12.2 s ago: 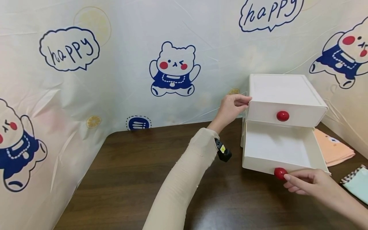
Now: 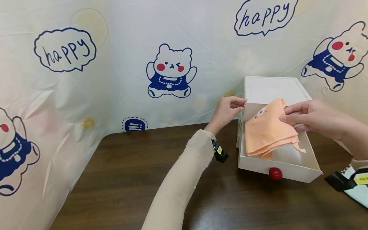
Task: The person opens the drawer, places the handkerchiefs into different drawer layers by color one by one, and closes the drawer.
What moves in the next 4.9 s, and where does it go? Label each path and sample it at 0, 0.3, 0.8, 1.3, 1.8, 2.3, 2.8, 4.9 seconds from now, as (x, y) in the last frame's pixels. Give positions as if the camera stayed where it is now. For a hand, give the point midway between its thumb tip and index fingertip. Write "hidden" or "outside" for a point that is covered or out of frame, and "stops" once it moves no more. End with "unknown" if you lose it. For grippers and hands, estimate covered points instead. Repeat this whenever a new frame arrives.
folded orange handkerchief: (270, 130) (267, 125) (268, 134) (272, 141) (274, 146) stops
right hand: (276, 116) (272, 114) (279, 130) (286, 142) (286, 148) (288, 148) (293, 148) unknown

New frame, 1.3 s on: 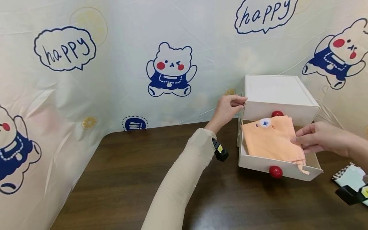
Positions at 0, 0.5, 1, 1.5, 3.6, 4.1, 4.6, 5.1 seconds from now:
right hand: (286, 140) (286, 146) (289, 147) (293, 147) unknown

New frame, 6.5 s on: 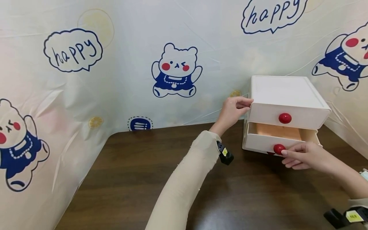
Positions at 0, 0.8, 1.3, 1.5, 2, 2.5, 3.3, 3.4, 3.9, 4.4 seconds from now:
white drawer with red knob: (281, 140) (278, 134) stops
right hand: (278, 156) (276, 144) (276, 141) (276, 142) (277, 150) (270, 156) (266, 153) (266, 153) (268, 158) (269, 166)

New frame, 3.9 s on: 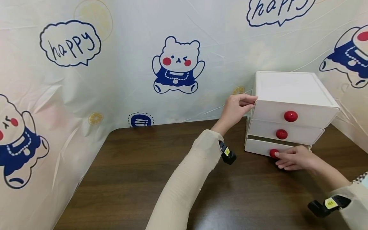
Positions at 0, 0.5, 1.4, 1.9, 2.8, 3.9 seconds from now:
white drawer with red knob: (276, 148) (277, 152) (278, 158) (278, 160) (279, 164) (280, 165)
right hand: (271, 157) (272, 165) (274, 178) (274, 183) (276, 191) (296, 195)

